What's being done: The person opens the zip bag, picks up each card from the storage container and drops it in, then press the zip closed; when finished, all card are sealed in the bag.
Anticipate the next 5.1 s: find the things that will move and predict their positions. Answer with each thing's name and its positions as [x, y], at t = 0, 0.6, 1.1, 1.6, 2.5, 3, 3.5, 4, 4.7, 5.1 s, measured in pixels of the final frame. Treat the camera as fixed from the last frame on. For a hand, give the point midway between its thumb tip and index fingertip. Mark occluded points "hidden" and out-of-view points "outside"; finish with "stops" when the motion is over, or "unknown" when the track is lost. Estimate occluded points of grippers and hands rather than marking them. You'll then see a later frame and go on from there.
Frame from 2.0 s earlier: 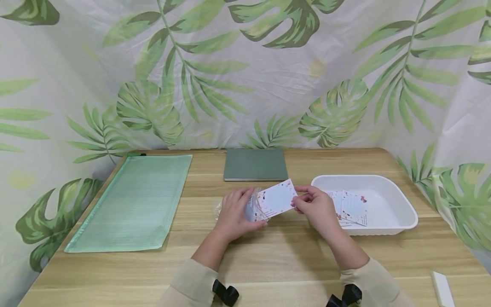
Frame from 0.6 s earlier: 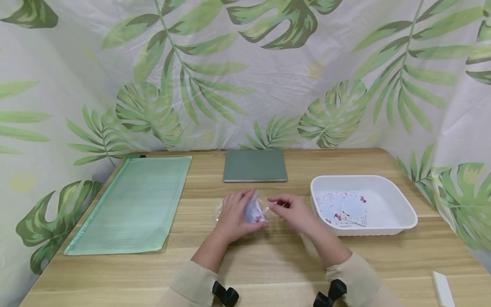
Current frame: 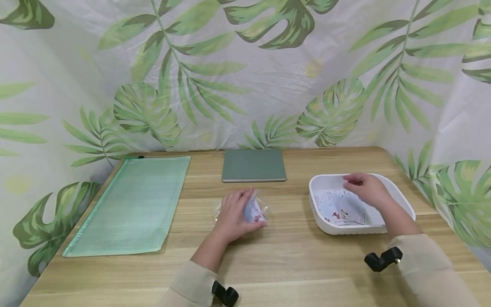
white and blue floral card: [346, 208] [346, 207] [352, 205] [350, 187] [284, 194] [279, 199] [272, 201] [258, 207] [252, 211] hidden
right hand: [332, 182] [343, 196] [347, 193] [356, 180] [292, 190] [287, 195] [279, 195] [262, 203] [260, 203] [303, 183]

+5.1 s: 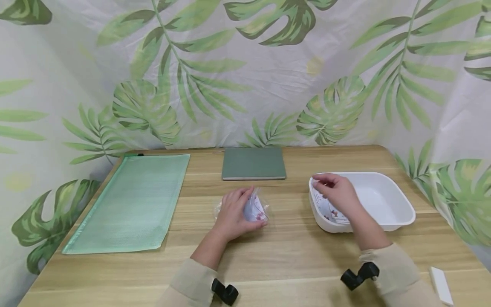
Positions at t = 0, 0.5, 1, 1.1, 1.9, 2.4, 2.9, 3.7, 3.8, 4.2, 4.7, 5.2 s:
white and blue floral card: [329, 208] [329, 208] [336, 205] [336, 205] [341, 200] [342, 192] [314, 186] [276, 197] [276, 197] [272, 198] [260, 205] [253, 208]
right hand: [303, 181] [330, 187] [331, 193] [331, 195] [338, 190] [342, 181] [320, 177] [284, 187] [284, 187] [279, 189] [266, 198] [254, 206]

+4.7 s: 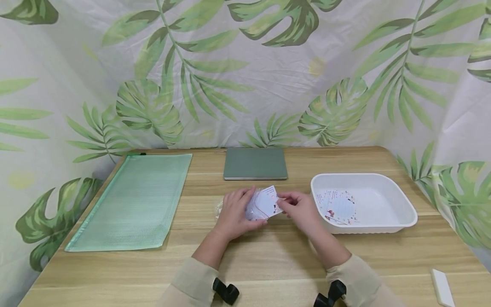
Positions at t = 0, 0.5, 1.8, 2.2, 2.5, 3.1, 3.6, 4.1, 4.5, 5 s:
white and blue floral card: [338, 206] [338, 206] [338, 206] [338, 206] [338, 207] [338, 207] [343, 203] [343, 184] [316, 182] [283, 197]
right hand: [268, 198] [255, 205] [317, 181] [334, 189] [333, 198] [335, 200] [338, 189] [345, 175] [323, 175] [291, 191]

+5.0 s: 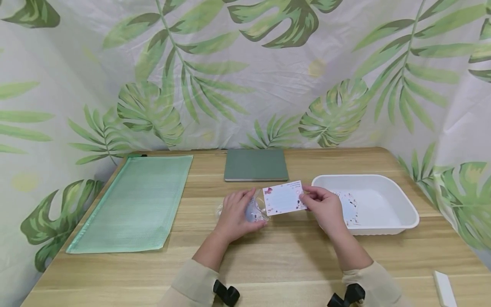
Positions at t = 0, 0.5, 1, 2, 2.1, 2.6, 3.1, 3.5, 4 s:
white and blue floral card: [283, 198] [277, 202] [263, 206] [256, 210] hidden hidden hidden hidden hidden
white and blue floral card: [346, 208] [346, 208] [346, 208] [346, 208] [346, 208] [346, 208] [338, 208] [343, 206] [343, 185]
right hand: [292, 192] [283, 193] [266, 198] [266, 197] [277, 191] [327, 193] [333, 200] [337, 192] [345, 180]

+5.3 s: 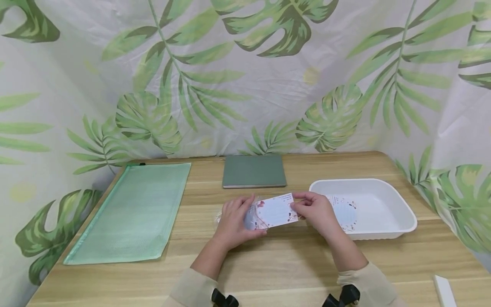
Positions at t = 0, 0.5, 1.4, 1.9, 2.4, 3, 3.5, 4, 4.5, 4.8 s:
white and blue floral card: [276, 211] [260, 217] [255, 221] hidden hidden hidden hidden hidden hidden hidden
white and blue floral card: [343, 214] [343, 214] [343, 214] [343, 214] [336, 214] [343, 206] [327, 191] [285, 205] [278, 207] [278, 205]
right hand: [282, 200] [262, 207] [283, 195] [332, 199] [335, 205] [343, 194] [334, 180] [294, 193] [285, 196] [285, 194]

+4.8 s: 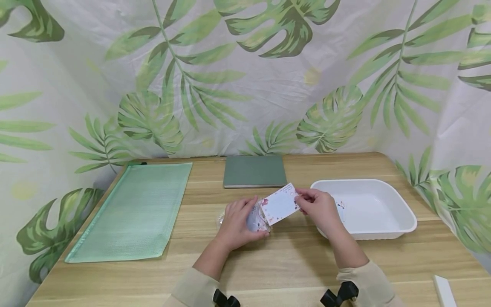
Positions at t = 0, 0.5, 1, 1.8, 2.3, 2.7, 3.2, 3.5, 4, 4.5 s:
white and blue floral card: [280, 204] [274, 208] [261, 213] [255, 218] hidden hidden hidden hidden hidden hidden
white and blue floral card: [338, 211] [338, 211] [338, 211] [338, 211] [338, 211] [331, 213] [332, 214] [333, 212] [337, 205] [334, 190]
right hand: [286, 194] [280, 198] [266, 209] [273, 203] [317, 188] [320, 201] [320, 205] [322, 200] [331, 189] [335, 176]

